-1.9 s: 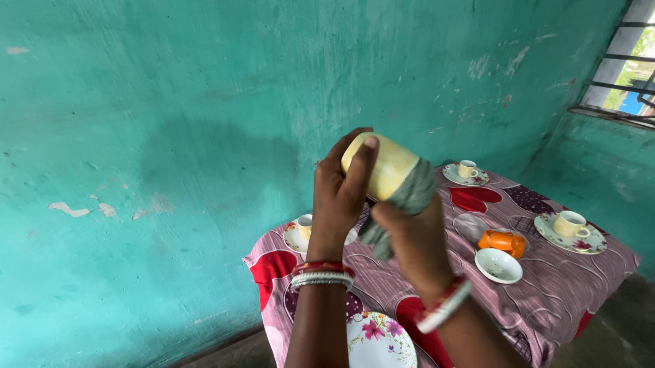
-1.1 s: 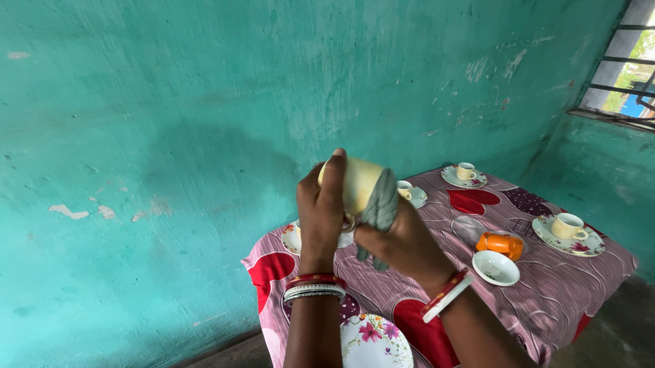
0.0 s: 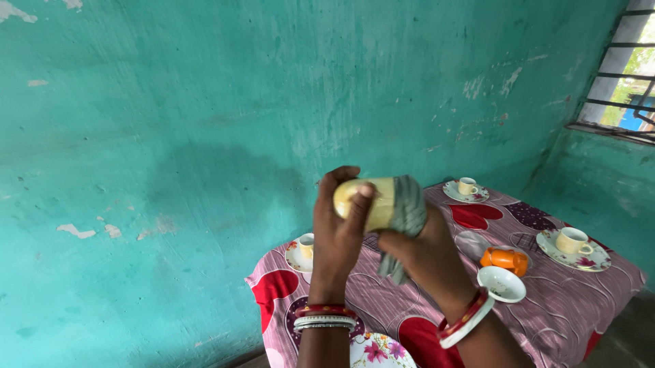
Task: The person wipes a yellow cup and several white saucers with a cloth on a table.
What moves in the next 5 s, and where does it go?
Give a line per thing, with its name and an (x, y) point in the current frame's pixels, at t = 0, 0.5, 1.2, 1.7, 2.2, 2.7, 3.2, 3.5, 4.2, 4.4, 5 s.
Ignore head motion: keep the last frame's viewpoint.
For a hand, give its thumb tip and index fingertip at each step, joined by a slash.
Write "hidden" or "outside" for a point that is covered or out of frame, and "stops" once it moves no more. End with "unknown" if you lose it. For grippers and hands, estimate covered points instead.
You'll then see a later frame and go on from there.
yellow cup: (366, 202) (375, 185) (365, 189) (366, 207) (350, 219) (346, 224) (364, 210) (359, 210) (355, 212) stops
grey-green ribbed cloth: (406, 212) (412, 210) (400, 224) (401, 230) (383, 228) (369, 238) (400, 246) (393, 241) (383, 239) (376, 236) (376, 234)
left hand: (367, 187)/(356, 174) (383, 184)/(353, 152) (361, 179)/(351, 160) (359, 181)/(348, 184) (322, 174)/(348, 193) (319, 168)/(350, 214) (351, 214)/(363, 182) (339, 198)/(360, 178) (357, 187)/(356, 171) (350, 187)/(353, 184) (328, 186)/(345, 186)
right hand: (384, 237)/(374, 214) (387, 214)/(380, 190) (379, 225)/(367, 200) (385, 229)/(368, 208) (368, 260)/(349, 224) (358, 270)/(336, 235) (392, 255)/(366, 211) (377, 262)/(360, 224) (360, 251)/(354, 229) (348, 256)/(349, 232) (354, 256)/(348, 231)

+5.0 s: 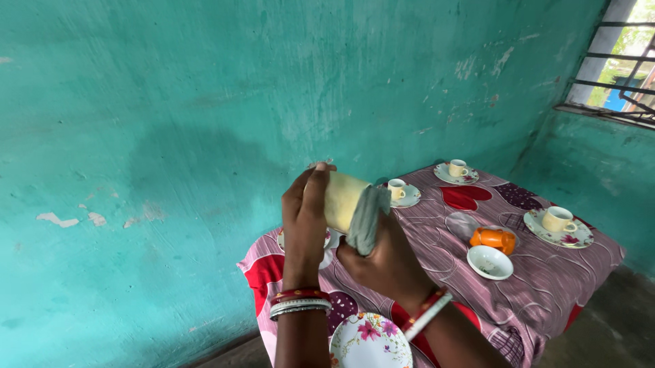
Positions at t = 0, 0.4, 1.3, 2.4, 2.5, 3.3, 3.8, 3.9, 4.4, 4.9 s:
yellow cup: (345, 201) (341, 205) (325, 193) (367, 206) (367, 205) (394, 168) (394, 206) (384, 198) (400, 190) (330, 194)
grey-green ribbed cloth: (367, 218) (381, 227) (392, 209) (408, 189) (407, 191) (437, 176) (421, 167) (420, 172) (441, 172) (377, 214)
left hand: (317, 169)/(335, 169) (331, 174)/(336, 155) (313, 171)/(323, 166) (352, 180)/(367, 170) (348, 180)/(366, 168) (353, 160)/(396, 148) (371, 167)/(400, 173) (356, 167)/(376, 161) (413, 198)/(391, 165) (311, 160)/(345, 165)
right hand: (345, 242)/(338, 215) (364, 231)/(346, 214) (375, 204)/(360, 194) (410, 186)/(385, 175) (411, 189)/(393, 171) (437, 172)/(424, 168) (420, 160)/(403, 157) (410, 173)/(407, 156) (448, 146)/(424, 162) (364, 219)/(354, 207)

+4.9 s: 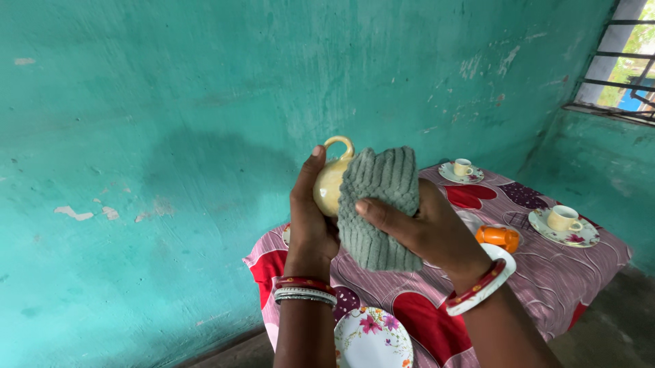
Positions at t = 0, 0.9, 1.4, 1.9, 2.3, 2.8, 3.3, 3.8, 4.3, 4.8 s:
yellow cup: (334, 186) (336, 191) (354, 179) (364, 219) (355, 240) (366, 305) (375, 339) (378, 346) (367, 320) (367, 320)
grey-green ribbed cloth: (379, 204) (373, 205) (401, 201) (404, 193) (402, 225) (401, 298) (408, 340) (410, 349) (418, 347) (415, 338)
white floral plate: (372, 346) (372, 346) (372, 346) (372, 346) (372, 346) (372, 346) (372, 346) (372, 346) (361, 309) (366, 319)
left hand: (314, 152)/(348, 158) (329, 158)/(351, 163) (368, 197)/(358, 151) (352, 193)/(369, 195) (344, 228)/(342, 218) (364, 316)/(360, 292) (372, 356)/(371, 330) (371, 366)/(367, 340) (348, 365)/(340, 365) (340, 351)/(340, 348)
right hand: (365, 208)/(356, 198) (358, 249)/(353, 225) (377, 218)/(363, 185) (401, 222)/(385, 196) (388, 231)/(380, 228) (392, 310)/(387, 307) (399, 354)/(395, 350) (402, 361)/(400, 357) (417, 366)/(419, 358) (413, 351)/(414, 349)

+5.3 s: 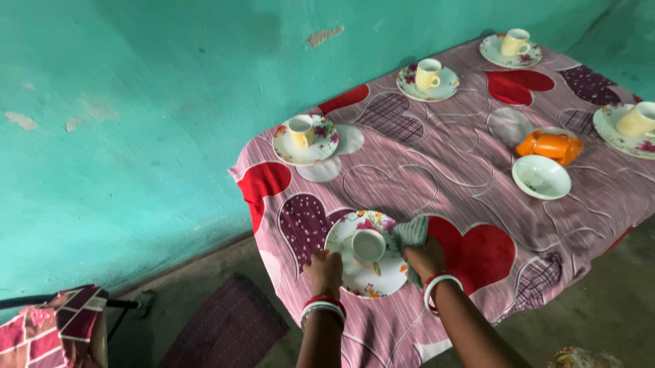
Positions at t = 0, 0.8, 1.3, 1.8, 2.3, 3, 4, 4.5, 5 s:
grey-green ribbed cloth: (410, 237) (509, 182) (546, 170) (526, 178) (524, 159) (591, 14) (551, 29) outside outside
white floral plate: (367, 254) (349, 236) stops
small white saucer bowl: (541, 177) (541, 177) (541, 177) (526, 169) (540, 150) outside hidden hidden outside
left hand: (336, 255)/(325, 251) (438, 179)/(419, 173) (499, 181)/(489, 185) (502, 185)/(486, 187) (503, 163)/(484, 168) (474, 7)/outside outside outside outside
right hand: (408, 251)/(410, 242) (500, 180)/(501, 171) (538, 174)/(535, 170) (525, 180)/(523, 177) (525, 164)/(525, 163) (588, 6)/outside outside outside outside

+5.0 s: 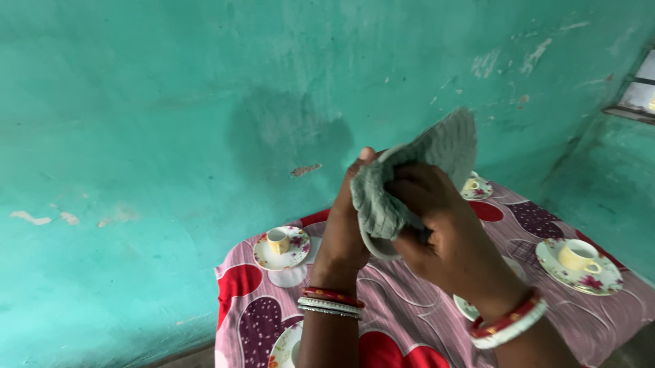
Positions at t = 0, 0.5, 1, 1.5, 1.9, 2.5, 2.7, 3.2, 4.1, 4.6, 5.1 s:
grey-green ribbed cloth: (409, 176) (464, 209) (471, 173) (439, 170) (484, 141) (516, 123) (441, 130) (460, 136) (461, 148) (466, 145) (458, 159)
small white saucer bowl: (381, 215) (452, 181) (454, 175) (431, 173) (435, 148) (407, 150) hidden hidden (431, 153) (433, 171) (422, 160)
left hand: (359, 154)/(408, 153) (464, 172)/(460, 149) (461, 166)/(461, 144) (412, 139)/(435, 134) (401, 123)/(401, 127) (373, 126)/(386, 124) (396, 119)/(415, 111) (392, 116)/(430, 113) (405, 131)/(429, 123) (397, 147)/(411, 135) (396, 136)/(424, 142)
right hand: (386, 218)/(382, 187) (473, 172)/(451, 170) (458, 191)/(451, 177) (424, 210)/(416, 178) (456, 176)/(459, 150) (484, 150)/(493, 137) (442, 154)/(438, 121) (440, 161)/(453, 122) (484, 141)/(467, 122) (490, 126)/(462, 130) (477, 155)/(461, 163)

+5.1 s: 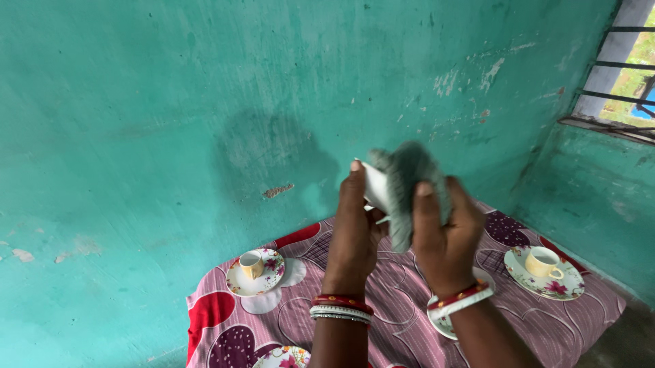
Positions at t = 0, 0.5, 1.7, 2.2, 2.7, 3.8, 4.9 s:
grey-green ribbed cloth: (409, 189) (371, 203) (416, 196) (389, 185) (406, 246) (440, 175) (441, 177)
small white saucer bowl: (378, 189) hidden (398, 200) (372, 206) (426, 197) (416, 172) (423, 187)
left hand: (351, 167)/(382, 170) (344, 182)/(382, 169) (393, 182)/(408, 160) (361, 173)/(381, 151) (450, 204)/(445, 156) (422, 156)/(425, 133) (415, 148)/(438, 140)
right hand: (425, 186)/(414, 192) (374, 213)/(387, 181) (399, 202)/(417, 179) (394, 201)/(389, 179) (426, 191)/(423, 175) (446, 165)/(424, 158) (446, 184)/(445, 161)

